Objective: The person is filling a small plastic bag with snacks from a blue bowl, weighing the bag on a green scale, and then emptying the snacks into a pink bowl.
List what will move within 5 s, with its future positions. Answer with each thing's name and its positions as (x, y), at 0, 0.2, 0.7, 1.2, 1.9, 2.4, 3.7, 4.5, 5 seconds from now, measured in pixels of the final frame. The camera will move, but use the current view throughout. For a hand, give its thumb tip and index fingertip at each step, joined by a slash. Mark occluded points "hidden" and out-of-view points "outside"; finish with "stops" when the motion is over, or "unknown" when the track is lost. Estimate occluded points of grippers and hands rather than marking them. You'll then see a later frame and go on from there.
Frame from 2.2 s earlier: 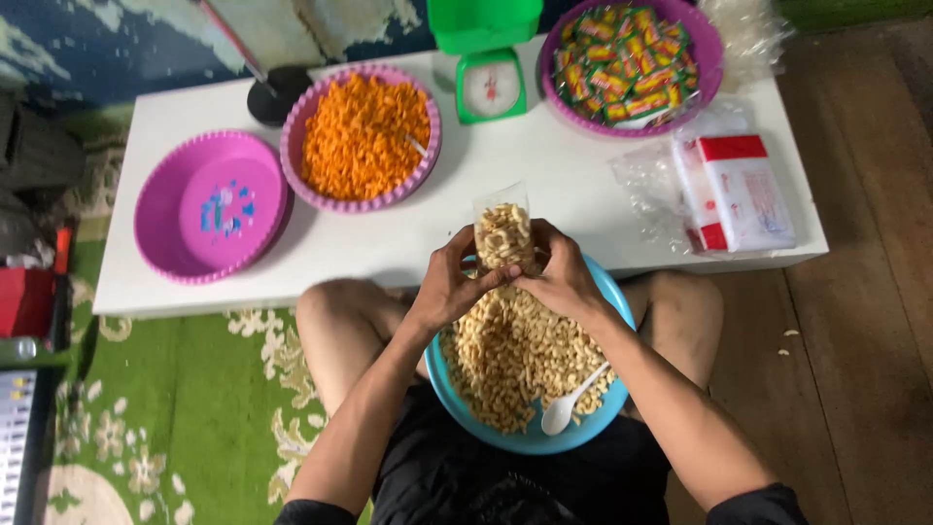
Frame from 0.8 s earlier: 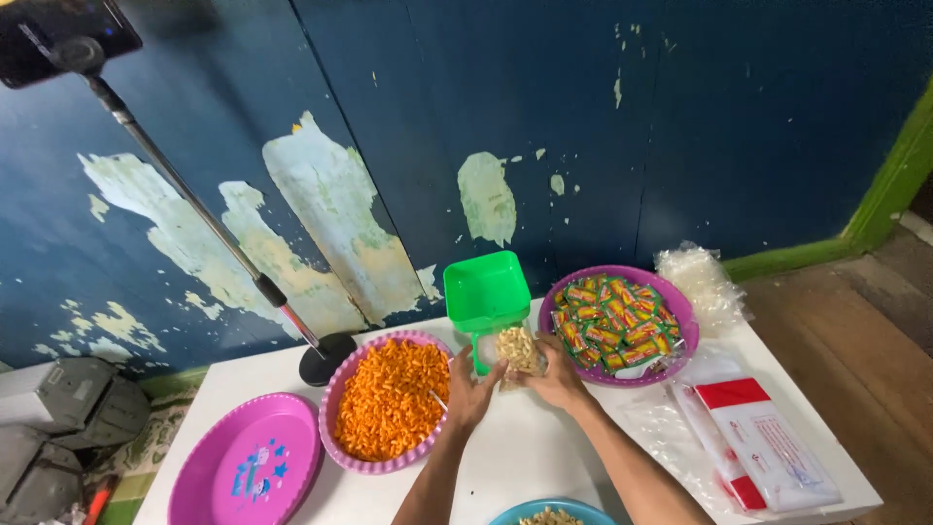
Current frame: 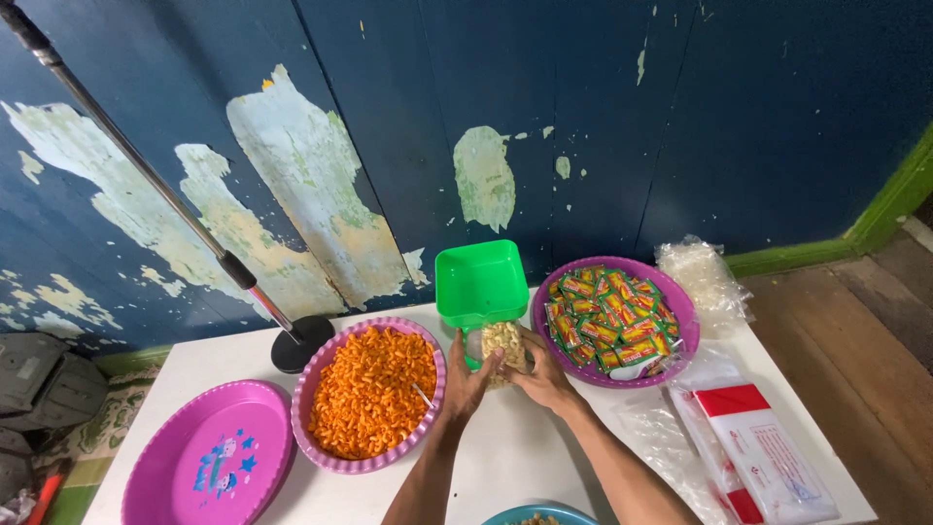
small clear bag of pale snacks: (501, 351) (509, 362) (526, 419) (538, 470) (537, 474) (511, 372) (501, 353) stops
green kitchen scale with tray: (483, 300) (488, 308) (499, 358) (500, 402) stops
left hand: (506, 348)/(460, 330) (509, 359)/(460, 338) (517, 431)/(466, 392) (516, 495)/(467, 437) (534, 515)/(509, 459) (508, 408)/(482, 365) (507, 362)/(477, 344) (502, 358)/(477, 349) (501, 360)/(478, 355)
right hand: (491, 365)/(504, 336) (495, 379)/(506, 345) (524, 439)/(528, 399) (536, 499)/(534, 457) (531, 511)/(539, 459) (499, 407)/(520, 370) (498, 373)/(517, 329) (498, 378)/(516, 327) (495, 379)/(512, 336)

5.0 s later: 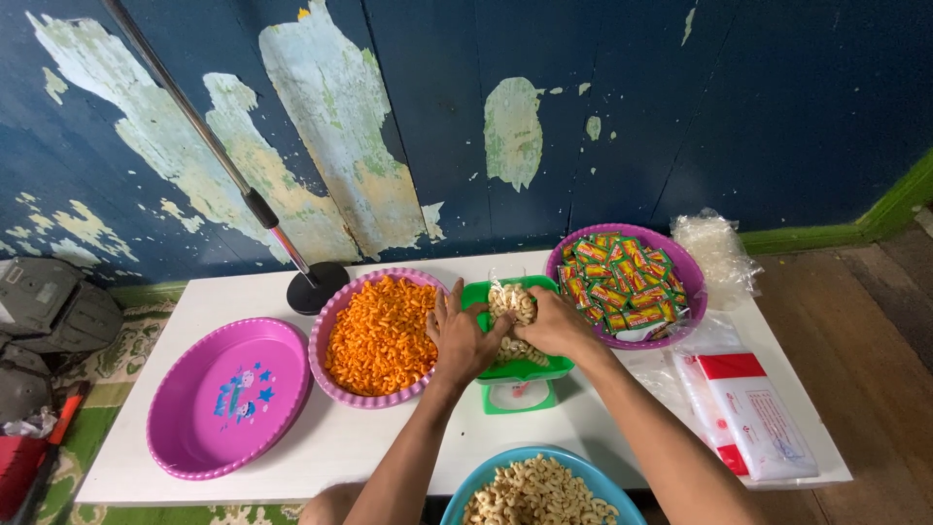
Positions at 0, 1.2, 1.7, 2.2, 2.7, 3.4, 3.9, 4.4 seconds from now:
blue bowl of pale snacks: (542, 499) (542, 499) (542, 499) (542, 499) (542, 499) outside outside (622, 489)
left hand: (515, 315)/(491, 309) (445, 367)/(446, 349) (504, 422)/(480, 383) (506, 427)/(478, 384) (502, 436)/(475, 393) (472, 495)/(464, 514) (480, 470)/(481, 481) (520, 440)/(516, 439)
right hand: (508, 331)/(526, 294) (581, 368)/(593, 362) (534, 424)/(556, 384) (528, 428)/(555, 383) (532, 438)/(556, 394) (593, 479)/(600, 466) (625, 471)/(629, 466) (700, 441)/(702, 441)

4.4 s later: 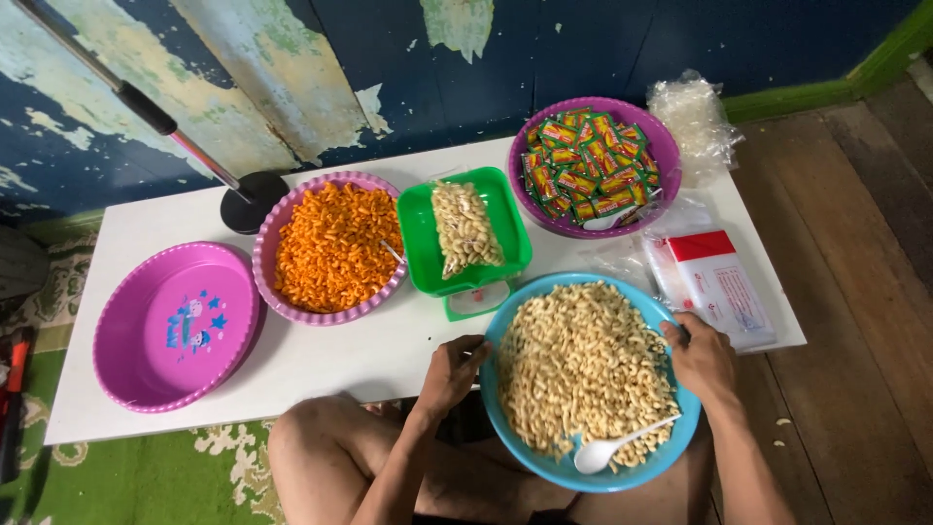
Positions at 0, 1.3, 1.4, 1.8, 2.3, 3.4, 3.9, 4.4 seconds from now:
green kitchen scale with tray: (465, 248) (465, 248) (465, 248) (429, 234) (403, 251) (297, 318) (239, 340) (219, 350)
blue bowl of pale snacks: (588, 381) (578, 329) stops
pink bowl of orange snacks: (332, 246) (332, 246) (332, 246) (331, 246) (343, 227) (355, 214) stops
left hand: (488, 342)/(486, 340) (424, 338)/(421, 335) (396, 330)/(397, 325) (338, 313)/(340, 316) (352, 291)/(338, 286) (319, 355)/(326, 344) (274, 379)/(283, 368) (259, 388)/(266, 372)
right hand: (666, 323)/(668, 322) (502, 330)/(516, 312) (477, 324)/(506, 287) (437, 292)/(484, 237) (412, 303)/(469, 250) (353, 357)/(373, 310) (317, 367)/(335, 316) (301, 374)/(316, 324)

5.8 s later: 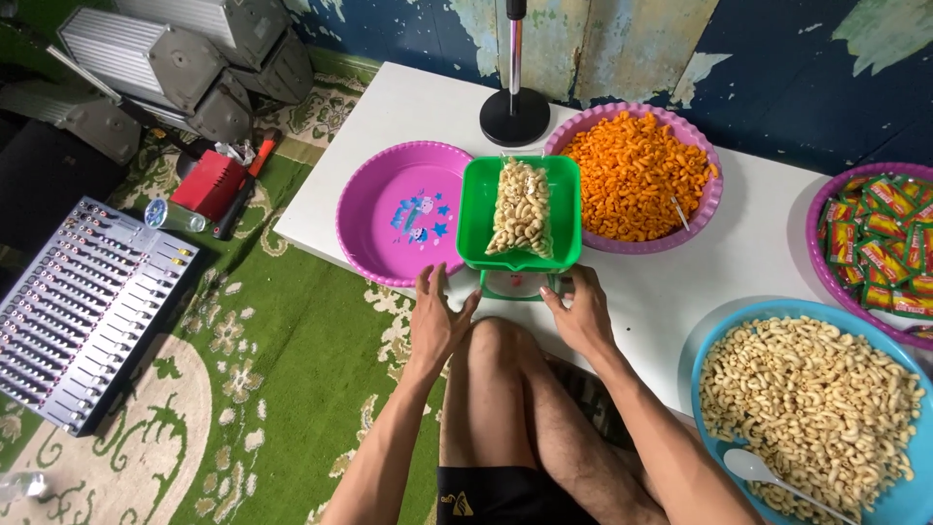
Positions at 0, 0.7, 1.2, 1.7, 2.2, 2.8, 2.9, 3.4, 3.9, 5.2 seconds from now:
small clear bag of pale snacks: (520, 207) (520, 207) (520, 207) (535, 224) (535, 211) (545, 235) (542, 237) (569, 217) (781, 317) outside
left hand: (480, 293)/(445, 262) (518, 324)/(482, 270) (458, 296)/(458, 283) (519, 198)/(491, 180) (532, 210)/(499, 184) (539, 285)/(512, 218) (542, 290)/(512, 214) (555, 263)/(536, 194) (657, 357)/(650, 273) (847, 396)/(842, 341)
right hand: (542, 287)/(559, 267) (541, 303)/(560, 270) (601, 287)/(612, 274) (552, 206)/(561, 189) (545, 226)/(555, 178) (539, 268)/(568, 199) (537, 273)/(563, 200) (549, 253)/(592, 177) (654, 336)/(727, 270) (879, 356)/(892, 332)

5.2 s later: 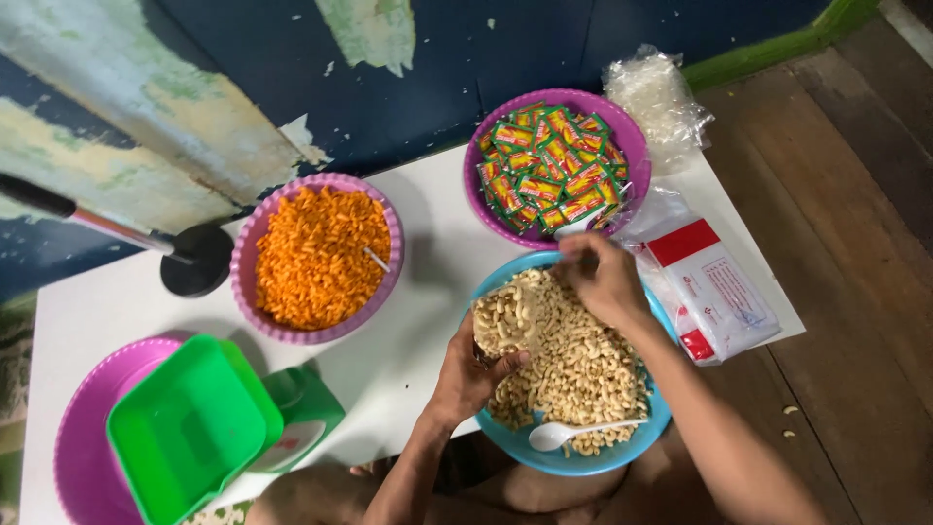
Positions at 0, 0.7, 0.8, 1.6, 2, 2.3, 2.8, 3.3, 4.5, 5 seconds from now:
small clear bag of pale snacks: (506, 322) (511, 316) (508, 316) (486, 416) (489, 482) (476, 491) stops
green and orange seasoning sachet: hidden (537, 192) (541, 192) (559, 362) (513, 448) (501, 488) (491, 458) (486, 497) stops
left hand: (533, 354)/(511, 304) (539, 340)/(518, 299) (539, 343)/(518, 302) (502, 462)/(490, 399) outside/(494, 454) outside/(484, 466) outside/(485, 456) outside/(494, 478) (489, 509)/(492, 461) (488, 509)/(489, 460)
right hand: (566, 274)/(559, 252) (543, 194)/(550, 180) (539, 199)/(553, 188) (572, 367)/(576, 348) (528, 446)/(524, 427) (512, 473)/(496, 460) (504, 450)/(490, 434) (488, 482)/(477, 473) (487, 475)/(488, 476) (487, 479)/(490, 482)

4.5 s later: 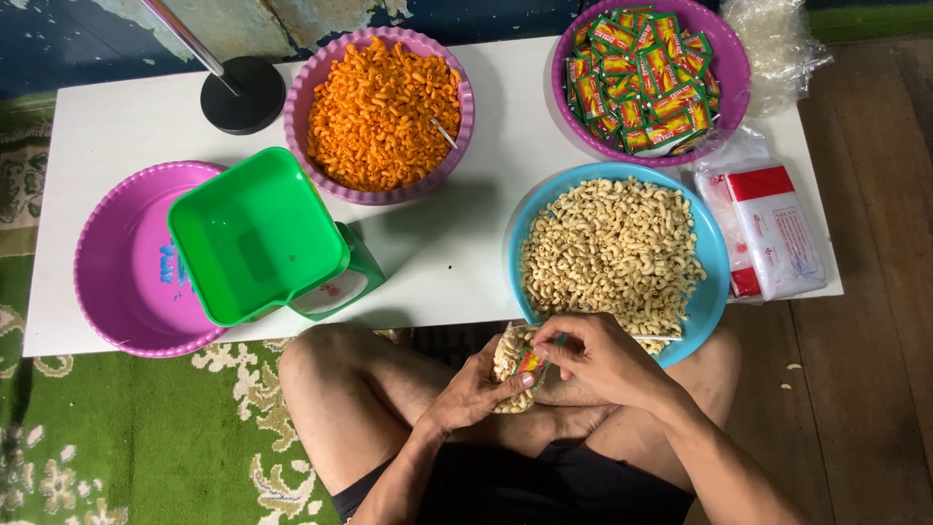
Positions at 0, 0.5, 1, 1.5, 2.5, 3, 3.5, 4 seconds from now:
small clear bag of pale snacks: (516, 366) (514, 367) (487, 317) (472, 262) (475, 269) (470, 268) stops
left hand: (533, 377)/(533, 344) (533, 377)/(530, 342) (511, 344)/(499, 284) (462, 291)/(462, 275) (459, 292)/(463, 292) (455, 295)/(460, 296) (458, 297)/(468, 299) (459, 299)/(470, 299)
right hand: (536, 349)/(534, 352) (531, 354)/(531, 360) (503, 325)/(498, 323) (486, 287)/(478, 283) (493, 285)/(484, 285) (483, 284)/(475, 288) (493, 287)/(484, 294) (494, 287)/(482, 288)

